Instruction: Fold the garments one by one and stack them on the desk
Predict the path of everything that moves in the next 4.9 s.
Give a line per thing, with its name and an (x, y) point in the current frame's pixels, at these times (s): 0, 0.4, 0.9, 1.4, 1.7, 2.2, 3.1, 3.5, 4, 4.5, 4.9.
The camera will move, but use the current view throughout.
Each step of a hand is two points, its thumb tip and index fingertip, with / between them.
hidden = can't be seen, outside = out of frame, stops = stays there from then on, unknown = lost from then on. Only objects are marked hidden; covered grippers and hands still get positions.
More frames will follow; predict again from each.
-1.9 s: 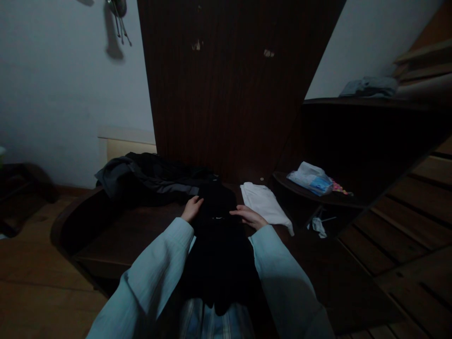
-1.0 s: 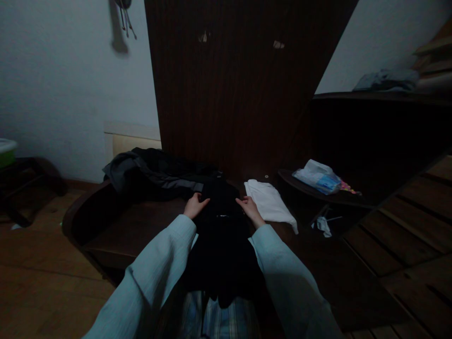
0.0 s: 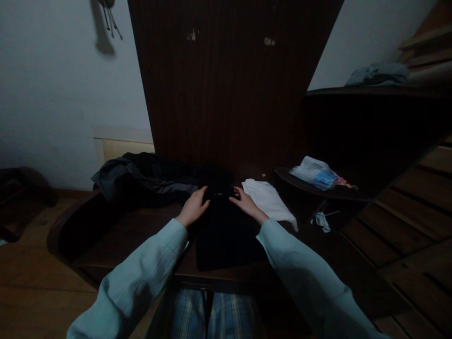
black T-shirt with white lettering: (222, 226) (221, 230) (221, 236) (217, 232) (214, 236) (215, 231) (215, 237) (214, 241) (222, 208) (227, 204) (225, 204)
left hand: (209, 201)/(208, 186) (209, 281)/(215, 253) (217, 286)/(220, 259) (215, 287)/(236, 270) (201, 306)/(219, 274) (192, 298)/(210, 275) (157, 281)/(177, 262) (159, 284)/(174, 270) (196, 186)/(209, 197) (207, 197)/(206, 185) (202, 208)/(196, 194)
right hand: (229, 198)/(232, 187) (243, 255)/(238, 236) (240, 258)/(233, 243) (228, 202)/(220, 190) (226, 196)/(222, 195) (252, 165)/(256, 161) (248, 282)/(229, 266) (240, 297)/(225, 292) (246, 211)/(244, 212) (247, 205)/(248, 202) (246, 224)/(246, 216)

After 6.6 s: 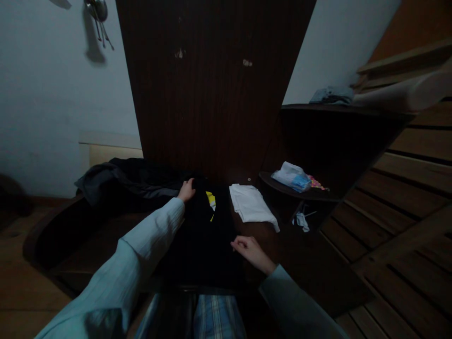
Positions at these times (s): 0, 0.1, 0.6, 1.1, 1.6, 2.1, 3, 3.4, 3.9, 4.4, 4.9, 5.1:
black T-shirt with white lettering: (207, 235) (206, 235) (210, 238) (211, 233) (211, 237) (210, 238) (209, 249) (209, 252) (210, 248) (209, 250) (214, 250) (214, 249)
left hand: (194, 190)/(195, 180) (188, 190)/(189, 182) (193, 222)/(192, 220) (181, 233)/(179, 219) (177, 263)/(181, 266) (192, 239)/(194, 226) (192, 209)/(190, 211) (195, 212)/(194, 209) (195, 213)/(193, 200) (198, 216)/(201, 206) (197, 206)/(202, 204) (202, 200)/(206, 197)
right hand: (231, 243)/(235, 253) (234, 241)/(236, 249) (236, 235)/(239, 234) (243, 239)/(247, 241) (242, 264)/(251, 272) (227, 237)/(224, 225) (202, 190)/(201, 187) (212, 196)/(211, 189) (209, 183)/(210, 184) (215, 187)/(215, 187) (227, 204)/(224, 202) (224, 205)/(224, 201)

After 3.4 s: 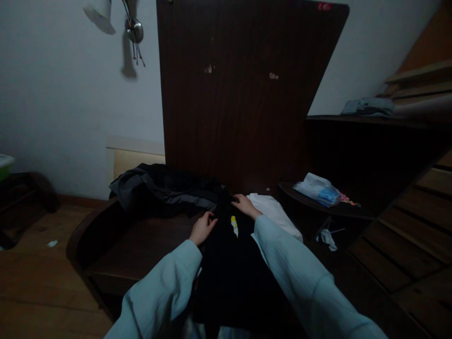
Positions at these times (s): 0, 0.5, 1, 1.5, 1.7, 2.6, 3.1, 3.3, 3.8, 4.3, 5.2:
black T-shirt with white lettering: (230, 264) (231, 260) (231, 261) (235, 261) (235, 261) (235, 246) (235, 241) (234, 242) (234, 244) (231, 243) (228, 246)
left hand: (216, 220)/(214, 217) (216, 221)/(213, 207) (219, 224)/(222, 214) (219, 214)/(223, 212) (224, 208)/(226, 205) (223, 197)/(226, 185) (211, 238)/(225, 229) (208, 244)/(221, 241) (210, 253)/(225, 248) (202, 236)/(212, 235) (208, 220)/(209, 212)
right hand: (232, 204)/(231, 197) (229, 191)/(229, 192) (235, 195)/(235, 195) (247, 213)/(244, 211) (244, 214)/(244, 210) (247, 192)/(244, 186) (254, 244)/(251, 222) (254, 247)/(248, 242) (254, 248)/(249, 248) (258, 249)/(255, 248) (247, 217)/(245, 216)

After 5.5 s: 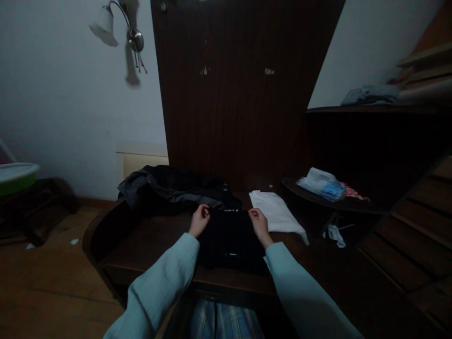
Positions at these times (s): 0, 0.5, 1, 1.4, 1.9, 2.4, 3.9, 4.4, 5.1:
left hand: (207, 215)/(209, 208) (202, 214)/(207, 211) (209, 210)/(212, 208) (210, 210)/(213, 207) (211, 207)/(213, 206) (210, 207)/(209, 204) (206, 206)/(208, 206) (208, 214)/(209, 206) (208, 223)/(212, 220)
right hand: (250, 211)/(249, 212) (250, 210)/(250, 209) (252, 212)/(251, 211) (250, 212)/(250, 209) (250, 212)/(246, 209) (253, 211)/(253, 207) (251, 211)/(254, 208) (250, 221)/(254, 216) (256, 238)/(255, 224)

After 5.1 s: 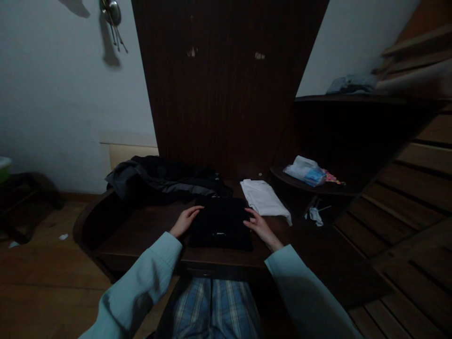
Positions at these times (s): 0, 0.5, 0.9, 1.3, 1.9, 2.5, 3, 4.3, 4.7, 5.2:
black T-shirt with white lettering: (220, 223) (220, 223) (219, 223) (220, 223) (222, 224) (222, 223) (221, 225) (212, 244) (209, 244) (215, 231)
left hand: (200, 211)/(204, 208) (197, 216)/(202, 213) (196, 223)/(199, 225) (193, 230)/(195, 226) (213, 208)/(217, 199) (219, 212)/(219, 202) (219, 216)/(217, 206) (205, 218)/(205, 213) (200, 215)/(201, 209) (197, 240)/(194, 250)
right hand: (244, 221)/(244, 210) (245, 224)/(244, 217) (247, 230)/(245, 228) (248, 238)/(247, 232) (233, 210)/(226, 208) (220, 213)/(228, 202) (225, 215)/(228, 206) (238, 206)/(239, 202) (238, 213)/(233, 208) (219, 200)/(212, 190)

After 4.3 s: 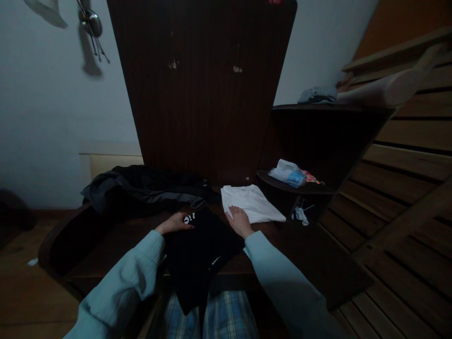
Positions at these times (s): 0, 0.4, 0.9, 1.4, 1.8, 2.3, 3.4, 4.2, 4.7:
black T-shirt with white lettering: (200, 254) (196, 254) (202, 240) (206, 244) (208, 263) (238, 220) (248, 195) stops
left hand: (193, 227)/(193, 222) (187, 225)/(188, 218) (183, 252)/(180, 262) (185, 224)/(182, 221) (187, 243)/(185, 241) (212, 208)/(211, 200) (208, 210)/(212, 209) (189, 215)/(195, 215) (180, 212)/(183, 202)
right hand: (227, 212)/(227, 208) (226, 219)/(221, 214) (206, 207)/(200, 198) (241, 234)/(246, 239) (232, 250)/(231, 246) (259, 208)/(256, 201) (239, 209)/(241, 201) (225, 213)/(225, 209) (211, 202)/(215, 191)

